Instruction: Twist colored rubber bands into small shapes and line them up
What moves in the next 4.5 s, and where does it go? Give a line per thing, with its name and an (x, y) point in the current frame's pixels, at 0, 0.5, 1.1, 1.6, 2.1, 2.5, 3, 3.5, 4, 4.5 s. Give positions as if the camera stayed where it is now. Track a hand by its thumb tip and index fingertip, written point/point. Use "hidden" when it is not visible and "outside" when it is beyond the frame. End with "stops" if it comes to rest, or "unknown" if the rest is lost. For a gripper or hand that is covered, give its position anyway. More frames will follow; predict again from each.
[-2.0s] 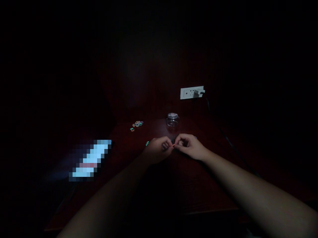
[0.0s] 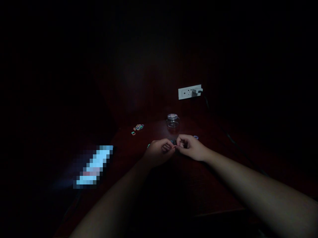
orange rubber band: (175, 146) (175, 146) (171, 143) (170, 142) (174, 144) (175, 145) (174, 145) stops
left hand: (175, 150)/(174, 149) (174, 148)/(173, 149) (167, 143)/(167, 144) (167, 143)/(167, 144) (173, 150)/(173, 148) (173, 147)/(173, 146) (172, 147)/(173, 147) (172, 148)/(173, 148) stops
right hand: (177, 149)/(180, 148) (176, 148)/(177, 148) (175, 147)/(178, 148) (176, 147)/(175, 144) (175, 147)/(179, 147) (175, 149)/(179, 149) (176, 147)/(178, 152) (175, 149)/(177, 154) (176, 148)/(179, 147) (178, 149)/(179, 148)

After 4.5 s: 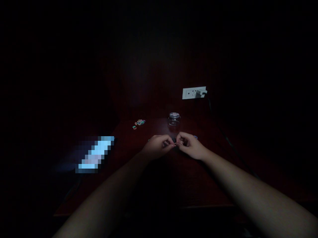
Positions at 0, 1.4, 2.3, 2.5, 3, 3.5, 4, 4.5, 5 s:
orange rubber band: (175, 144) (174, 144) (174, 143) (174, 144) (174, 143) (173, 144) (173, 143) (160, 136) (159, 139)
left hand: (173, 146)/(173, 145) (173, 146)/(173, 143) (171, 144)/(173, 144) (171, 144)/(172, 144) (171, 144)/(171, 144) (172, 146)/(172, 144) (172, 144)/(173, 143) (159, 135)/(159, 135) (158, 138)/(158, 138)

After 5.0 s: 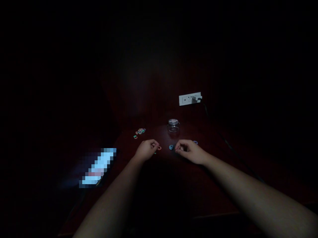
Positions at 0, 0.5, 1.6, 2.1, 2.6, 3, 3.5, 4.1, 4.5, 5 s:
orange rubber band: (136, 138) (136, 138) (136, 138) hidden hidden hidden (138, 138) (137, 145) (165, 161) (176, 173)
left hand: (158, 146)/(159, 146) (159, 147)/(160, 145) (158, 142)/(157, 142) (138, 143)/(137, 139) (141, 141)/(138, 136) (143, 140)/(139, 136) (137, 139)/(137, 140) (138, 146)/(136, 145) (166, 160)/(165, 158) (176, 169)/(177, 167)
right hand: (176, 151)/(176, 152) (175, 152)/(177, 153) (177, 152)/(178, 154) (177, 152)/(184, 155) (176, 153)/(188, 156) (175, 152)/(188, 156) (177, 148)/(188, 154) (177, 150)/(187, 156) (174, 167)/(176, 164) (176, 171)/(178, 170)

